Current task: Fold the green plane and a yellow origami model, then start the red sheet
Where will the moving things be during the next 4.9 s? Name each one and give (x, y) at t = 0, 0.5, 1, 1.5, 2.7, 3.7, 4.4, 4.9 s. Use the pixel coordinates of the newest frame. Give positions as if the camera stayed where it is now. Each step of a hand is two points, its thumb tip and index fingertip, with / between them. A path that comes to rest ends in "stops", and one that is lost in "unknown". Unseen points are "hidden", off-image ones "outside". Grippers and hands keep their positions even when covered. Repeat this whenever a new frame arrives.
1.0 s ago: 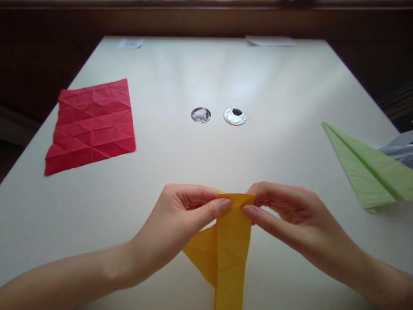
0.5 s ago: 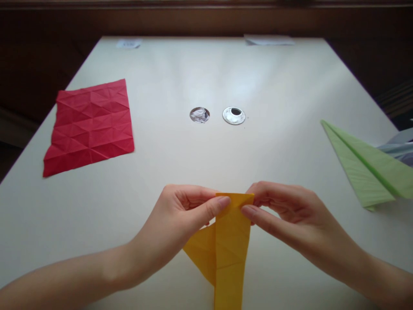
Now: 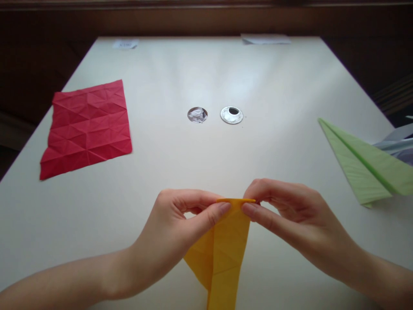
yellow origami paper: (221, 248) (220, 247) (227, 244) (213, 255) (225, 171) (234, 174) (225, 173) (214, 180)
left hand: (231, 207)/(241, 204) (231, 207)/(241, 204) (233, 208)/(242, 204) (232, 217)/(233, 225) (181, 180)/(186, 177) (179, 183)/(183, 182) (177, 178)/(178, 180) (178, 182)/(178, 187)
right hand: (240, 210)/(246, 218) (247, 206)/(251, 223) (244, 188)/(248, 211) (228, 202)/(230, 213) (281, 170)/(289, 168) (289, 175)/(298, 171) (280, 177)/(286, 172) (258, 182)/(258, 184)

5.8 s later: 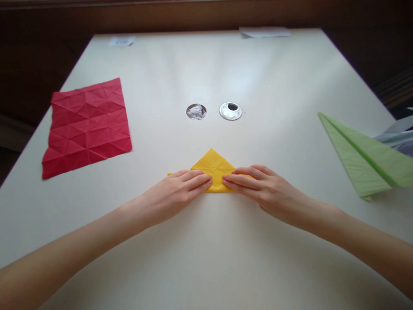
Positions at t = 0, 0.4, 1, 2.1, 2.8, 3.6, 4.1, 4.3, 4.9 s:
left hand: (195, 192)/(214, 187) (201, 203)/(215, 186) (200, 209)/(215, 190) (196, 214)/(195, 191) (182, 213)/(181, 192) (182, 214)/(181, 192) (198, 203)/(201, 184) (206, 197)/(213, 183) (207, 204)/(215, 189)
right hand: (246, 189)/(224, 186) (235, 201)/(218, 189) (230, 212)/(220, 192) (220, 216)/(219, 192) (225, 217)/(223, 192) (254, 217)/(256, 194) (246, 207)/(238, 193) (230, 199)/(219, 184) (233, 202)/(219, 191)

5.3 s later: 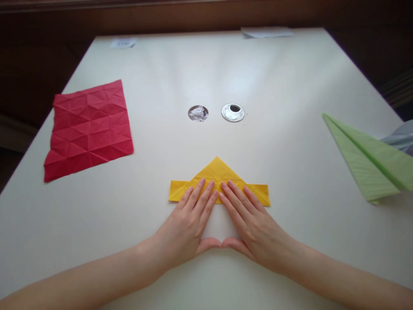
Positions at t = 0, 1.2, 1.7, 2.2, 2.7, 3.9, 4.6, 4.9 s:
yellow origami paper: (217, 180) (225, 227) (222, 230) (222, 235) (221, 306) hidden hidden hidden
left hand: (224, 245)/(218, 194) (241, 273)/(243, 226) (205, 254)/(212, 217) (213, 260)/(224, 242) (228, 289)/(202, 257) outside outside unknown
right hand: (219, 241)/(219, 195) (237, 270)/(228, 233) (238, 275)/(228, 226) (241, 251)/(240, 244) outside unknown

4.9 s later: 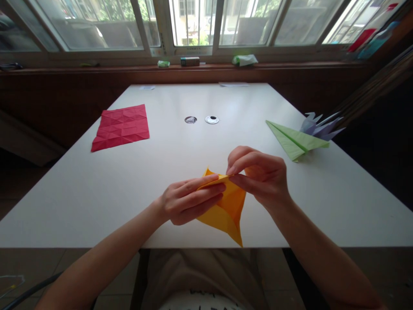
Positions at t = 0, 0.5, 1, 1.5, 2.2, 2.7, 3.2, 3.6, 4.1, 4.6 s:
left hand: (212, 201)/(220, 198) (213, 201)/(220, 199) (212, 201)/(220, 200) (212, 202)/(219, 201) (211, 205)/(221, 205) stops
right hand: (230, 177)/(231, 175) (229, 180)/(231, 179) (229, 180)/(231, 179) (229, 183)/(230, 181) (230, 200)/(245, 191) (228, 199)/(246, 194) (230, 188)/(250, 187) (236, 181)/(256, 185) (238, 183)/(257, 185) (246, 174)/(263, 163)

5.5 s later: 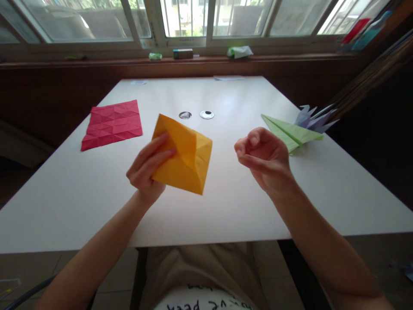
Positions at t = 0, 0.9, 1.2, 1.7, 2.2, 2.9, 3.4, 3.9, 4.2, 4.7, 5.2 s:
yellow origami paper: (182, 155) (194, 159) (199, 166) (196, 163) (192, 157) (187, 151) (189, 152) (203, 154) (202, 158) (203, 157) (202, 161)
left hand: (163, 159)/(173, 151) (180, 159)/(187, 155) (184, 166)/(194, 161) (182, 162)/(191, 157) (179, 158)/(187, 154) (173, 152)/(181, 147) (176, 153)/(183, 148) (185, 157)/(182, 132) (187, 152)/(190, 146) (187, 151)/(190, 148) (193, 156)/(195, 156)
right hand: (236, 158)/(253, 148) (218, 160)/(215, 164) (217, 163)/(223, 163) (220, 155)/(215, 157) (216, 158)/(215, 162) (215, 158)/(217, 161) (220, 145)/(215, 141) (218, 149)/(218, 145) (217, 152)/(217, 149) (217, 153)/(217, 148) (212, 154)/(210, 153)

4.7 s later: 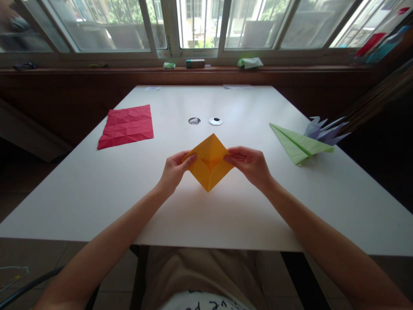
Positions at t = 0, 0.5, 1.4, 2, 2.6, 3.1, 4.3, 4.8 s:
yellow origami paper: (210, 162) (209, 166) (204, 160) (210, 173) (224, 157) (214, 158) (214, 184) (214, 183)
left hand: (195, 155)/(198, 152) (200, 161)/(203, 161) (194, 154)/(196, 155) (206, 167)/(206, 165) (197, 162)/(196, 143) (198, 158)/(197, 144) (209, 176)/(211, 165) (210, 175)/(214, 171)
right hand: (224, 159)/(225, 154) (220, 160)/(217, 158) (229, 148)/(232, 133) (221, 162)/(221, 161) (233, 152)/(238, 153) (225, 159)/(228, 140) (213, 173)/(212, 175) (215, 175)/(218, 179)

